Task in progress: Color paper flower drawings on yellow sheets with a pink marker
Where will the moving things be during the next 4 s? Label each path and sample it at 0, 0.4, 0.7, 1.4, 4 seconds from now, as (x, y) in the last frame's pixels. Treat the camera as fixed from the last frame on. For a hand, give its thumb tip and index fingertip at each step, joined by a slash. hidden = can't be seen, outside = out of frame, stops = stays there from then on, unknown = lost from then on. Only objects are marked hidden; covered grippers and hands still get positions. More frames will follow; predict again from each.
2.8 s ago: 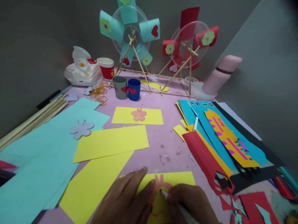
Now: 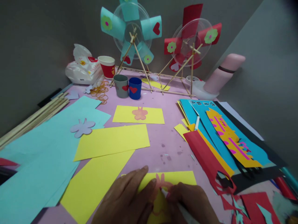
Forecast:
right hand: (172, 200)/(169, 209) (174, 210)/(168, 215) (170, 209)/(169, 222) (176, 201)/(172, 210) unknown

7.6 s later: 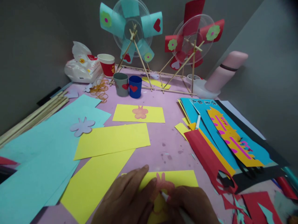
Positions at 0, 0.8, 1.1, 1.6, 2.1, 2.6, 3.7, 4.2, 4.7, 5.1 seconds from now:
pink marker with white barrel: hidden hidden (190, 214) (183, 214) hidden hidden hidden (188, 215) outside outside
left hand: (148, 203)/(155, 180) (149, 204)/(155, 181) (149, 204)/(155, 181) (148, 205)/(155, 181) (147, 204)/(154, 181) (148, 203)/(154, 182) (148, 202)/(154, 180) (147, 204)/(154, 182) (143, 196)/(154, 181) (146, 196)/(153, 182)

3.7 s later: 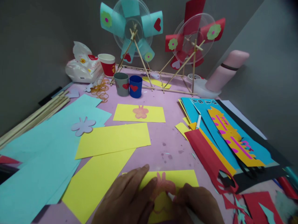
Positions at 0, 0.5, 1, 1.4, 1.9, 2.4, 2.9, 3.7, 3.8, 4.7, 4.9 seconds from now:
pink marker with white barrel: hidden (188, 214) outside outside outside outside outside outside outside outside outside
left hand: (149, 201)/(155, 180) (148, 203)/(155, 181) (144, 195)/(154, 180) (147, 195)/(153, 181) (148, 204)/(154, 181) (146, 205)/(154, 183) stops

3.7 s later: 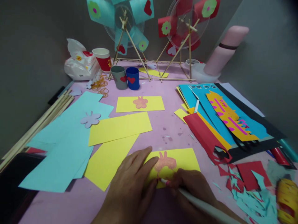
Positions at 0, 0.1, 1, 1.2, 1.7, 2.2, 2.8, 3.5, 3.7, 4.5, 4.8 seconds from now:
pink marker with white barrel: (197, 202) (197, 202) (201, 199) (203, 196) (192, 197) (192, 199) (199, 195) (196, 199) (197, 200) (202, 198) (202, 196)
right hand: (175, 186)/(175, 197) (175, 187)/(175, 196) (177, 184)/(180, 193) (178, 181)/(181, 190) (173, 182)/(171, 186) (171, 184)/(171, 192) (176, 182)/(176, 190) (174, 186)/(174, 195) (176, 187)/(176, 196) (178, 186)/(180, 193) (179, 185)/(181, 193)

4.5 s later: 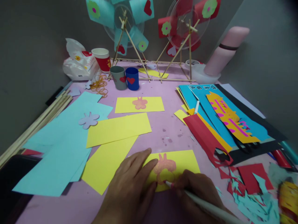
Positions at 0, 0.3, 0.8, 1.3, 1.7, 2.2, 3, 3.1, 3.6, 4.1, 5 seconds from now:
pink marker with white barrel: (202, 202) (202, 201) (194, 196) (192, 198) (195, 200) (199, 200) (196, 197) (195, 198) (191, 195) (195, 194) (206, 195)
right hand: (178, 190)/(180, 198) (179, 188)/(181, 197) (175, 183)/(173, 189) (174, 186)/(172, 194) (175, 191)/(175, 198) (178, 191)/(178, 197) (175, 186)/(177, 193) (175, 186)/(175, 194) (175, 181)/(171, 187) (177, 177)/(177, 186) (185, 180)/(187, 191)

